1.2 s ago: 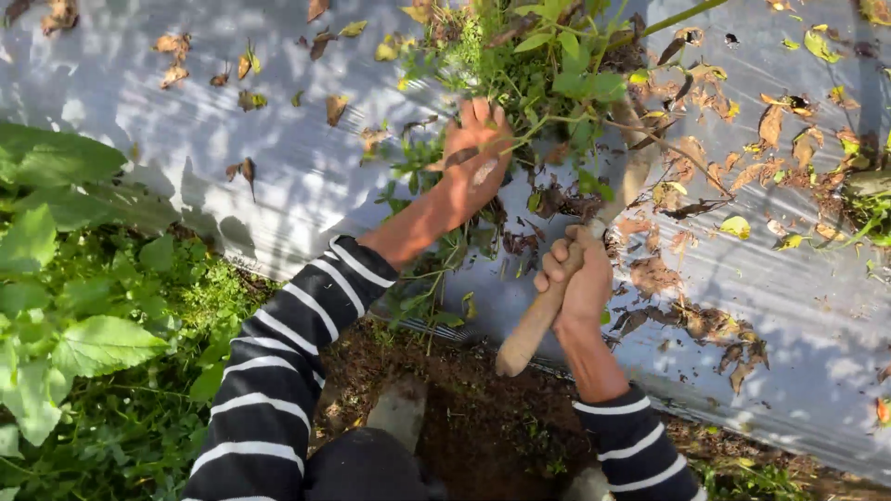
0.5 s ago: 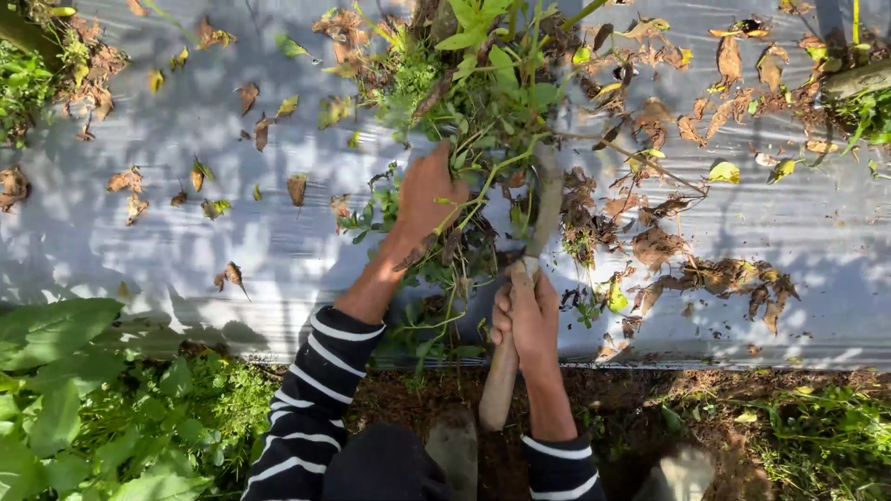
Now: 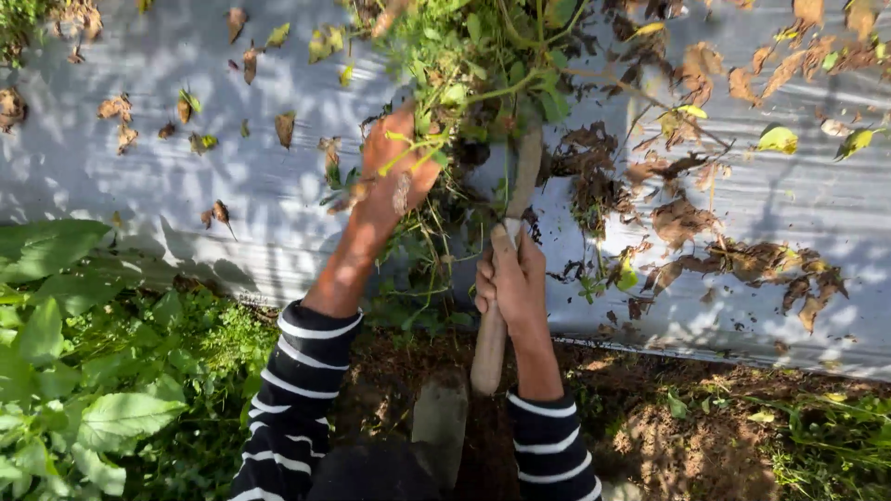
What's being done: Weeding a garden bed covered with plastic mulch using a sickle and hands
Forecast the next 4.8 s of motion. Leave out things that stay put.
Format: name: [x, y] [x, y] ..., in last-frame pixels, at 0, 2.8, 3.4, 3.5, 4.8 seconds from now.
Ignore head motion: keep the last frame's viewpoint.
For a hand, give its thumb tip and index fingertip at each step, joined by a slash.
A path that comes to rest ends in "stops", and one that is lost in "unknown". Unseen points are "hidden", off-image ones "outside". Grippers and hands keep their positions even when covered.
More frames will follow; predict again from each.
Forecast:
sickle with wooden handle: [515, 216] [570, 185] [577, 184] [575, 187] [594, 199]
bunch of small-leaved trailing weeds: [422, 237] [435, 341] stops
left hand: [424, 161]/[425, 142] [444, 44]/[441, 66] [459, 39]/outside [441, 21]/[440, 3] [417, 71]/[453, 68]
right hand: [496, 243]/[502, 223] [548, 204]/[534, 215] [556, 206]/[538, 220] [552, 209]/[538, 222] [567, 219]/[554, 224]

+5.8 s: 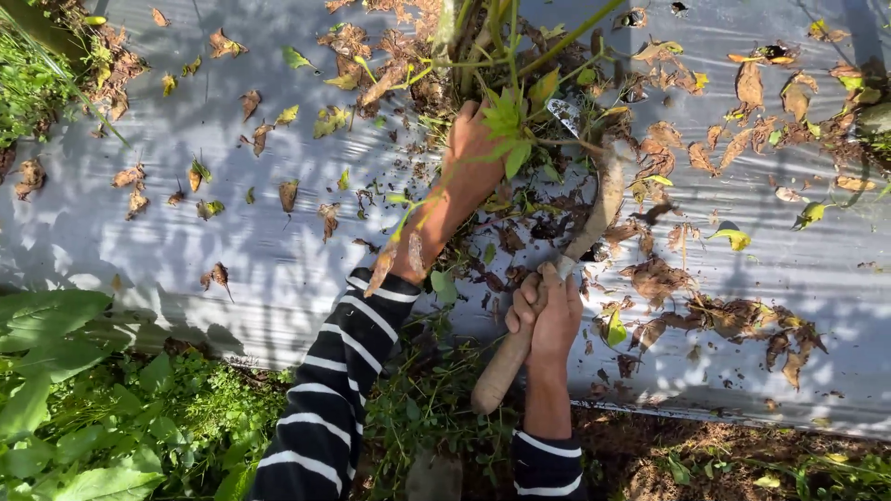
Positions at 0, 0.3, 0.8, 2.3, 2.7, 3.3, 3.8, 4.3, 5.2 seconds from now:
sickle with wooden handle: [575, 249] [576, 252] [574, 250] [573, 249] [572, 250] [572, 248] [571, 247] [572, 249] [557, 274]
green sprig with narrow pointed leaves: [510, 128] [510, 128] [510, 128] [510, 128] [510, 128] [510, 128] [510, 128] [510, 128] [449, 258]
left hand: [500, 132]/[510, 124] [508, 134]/[514, 106] [438, 142]/[434, 97] [444, 156]/[448, 140] [459, 154]/[451, 169] [472, 129]/[444, 95] [474, 116]/[470, 123] [474, 117]/[466, 108] [446, 284]/[448, 243]
right hand: [548, 269]/[539, 280] [548, 268]/[540, 278] [550, 270]/[541, 281] [548, 269]/[538, 280] [545, 269]/[538, 279] [546, 268]/[537, 277] [545, 268]/[537, 278] [546, 267]/[539, 279] [540, 295]/[524, 300]

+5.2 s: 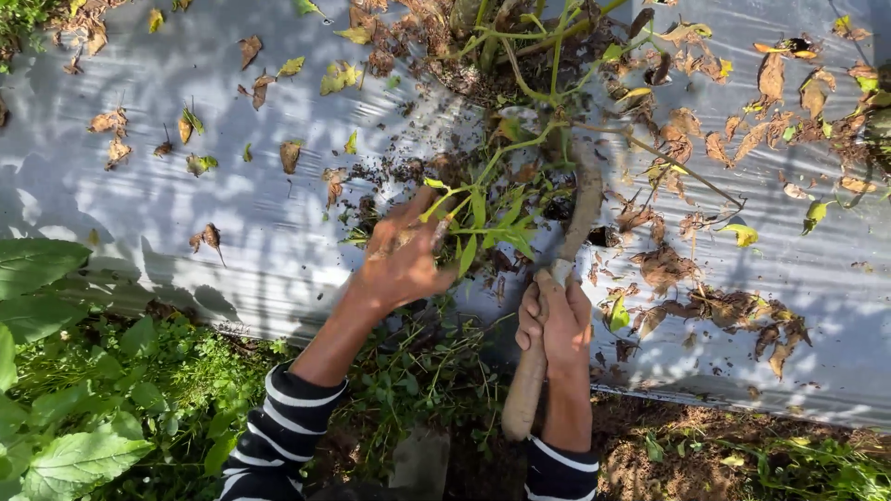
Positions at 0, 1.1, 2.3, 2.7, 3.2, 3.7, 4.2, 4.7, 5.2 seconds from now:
sickle with wooden handle: [568, 253] [672, 239] [532, 372] [477, 427] [455, 397] [460, 397] [475, 386] [478, 384] [472, 392]
bunch of small-leaved trailing weeds: [420, 373] [420, 373] [395, 422] outside outside outside stops
green sprig with narrow pointed leaves: [487, 227] [538, 238] outside outside outside stops
left hand: [453, 257]/[460, 215] [484, 231]/[525, 214] [412, 419]/[424, 400] [403, 500]/[404, 459] [414, 476]/[398, 441] [409, 384]/[406, 387] [409, 388]/[408, 381] [424, 374]/[426, 369] [391, 377]/[386, 368]
right hand: [550, 274]/[532, 277] [657, 270]/[652, 286] [540, 406]/[538, 411] [485, 459]/[489, 456] [466, 424]/[466, 422] [463, 424]/[464, 428] [477, 412]/[475, 418] [482, 408]/[475, 412] [473, 420]/[482, 422]

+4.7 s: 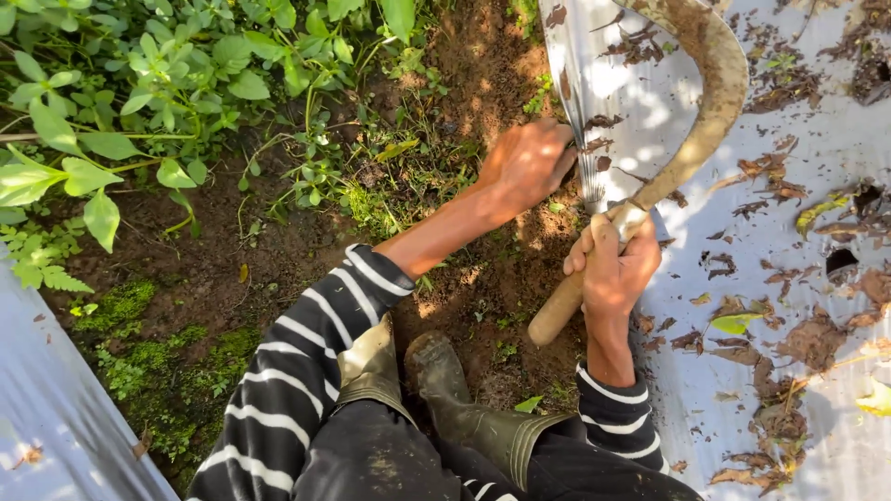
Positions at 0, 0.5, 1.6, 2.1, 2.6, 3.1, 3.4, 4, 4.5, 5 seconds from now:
sickle with wooden handle: [643, 202] [643, 197] [639, 210] [593, 206] [570, 198] [557, 194] [505, 172] [452, 120] [518, 96] [583, 42]
bunch of small-leaved trailing weeds: [359, 164] [359, 164] [347, 175] [349, 174] [303, 196] [343, 191] [282, 198] [238, 192] [298, 170] [355, 160]
green sprig with narrow pointed leaves: [417, 261] [417, 261] [417, 261] [448, 240] [398, 222] [438, 238] [370, 187] [304, 161] [391, 188] [408, 190]
left hand: [560, 148]/[566, 147] [539, 111]/[547, 98] [426, 206]/[447, 180] [405, 238]/[476, 189] [357, 194]/[377, 189] [407, 209]/[439, 198] [337, 210]/[348, 177] [282, 201]/[295, 154] [368, 205]/[362, 137] [476, 18]/outside
right hand: [606, 221]/[600, 216] [599, 217]/[603, 227] [598, 228]/[596, 224] [557, 229]/[555, 229] [538, 231]/[535, 227] [525, 222]/[523, 221] [479, 203]/[480, 207] [420, 168]/[429, 156] [474, 132]/[476, 162] [506, 77]/[502, 113]

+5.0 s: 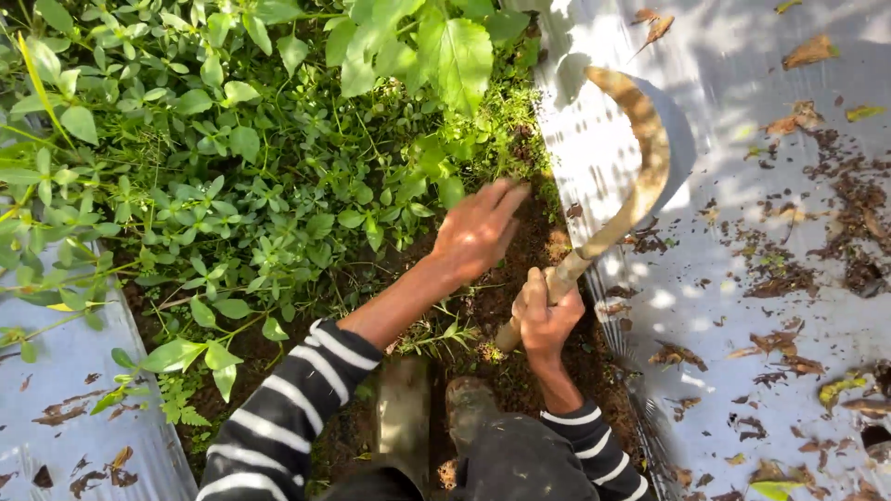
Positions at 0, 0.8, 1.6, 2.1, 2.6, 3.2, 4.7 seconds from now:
sickle with wooden handle: [590, 252] [594, 271] [604, 271] [599, 259] [597, 263] [594, 264] [581, 273]
left hand: [507, 217]/[527, 196] [499, 192]/[513, 186] [515, 133]/[533, 107] [496, 126]/[520, 112] [470, 99]/[471, 98] [482, 94]/[493, 61] [429, 226]/[446, 217]
right hand: [530, 273]/[527, 301] [541, 288]/[531, 310] [548, 290]/[551, 320] [544, 279]/[543, 312] [541, 283]/[538, 304] [540, 287]/[538, 310] [528, 296]/[525, 314]

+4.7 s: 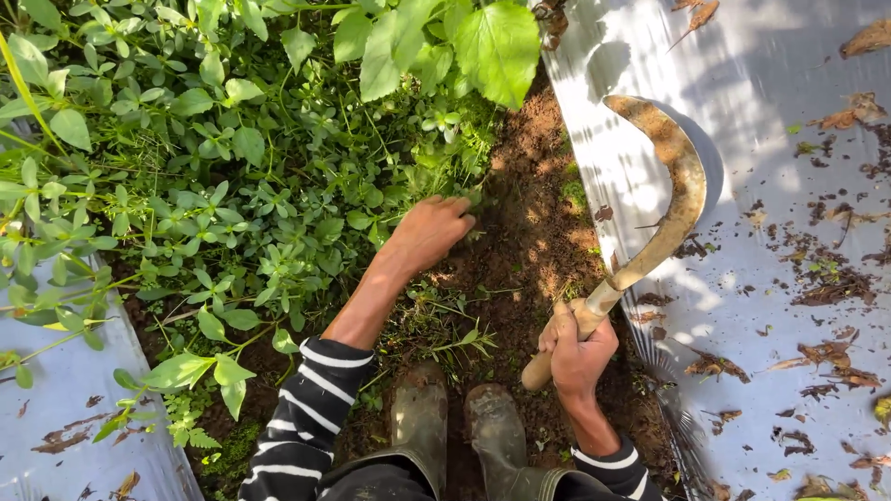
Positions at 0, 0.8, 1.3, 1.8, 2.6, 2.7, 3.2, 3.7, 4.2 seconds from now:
sickle with wooden handle: [620, 281] [574, 240] [535, 240] [549, 239] [526, 225] [515, 250] [532, 221] [512, 211] [510, 242]
left hand: [449, 229]/[467, 220] [470, 155]/[483, 146] [431, 236]/[444, 222] [448, 241]/[459, 213] [445, 229]/[447, 216] [435, 225]/[440, 211] [446, 250]/[455, 219] [442, 247]/[449, 224] [452, 243]/[454, 233]
right hand: [561, 306]/[558, 325] [538, 280]/[536, 288] [510, 277]/[509, 286] [510, 275]/[506, 281] [500, 270]/[497, 283] [493, 286]/[488, 294] [497, 259]/[495, 262] [494, 253]/[493, 262] [493, 278]/[490, 283]

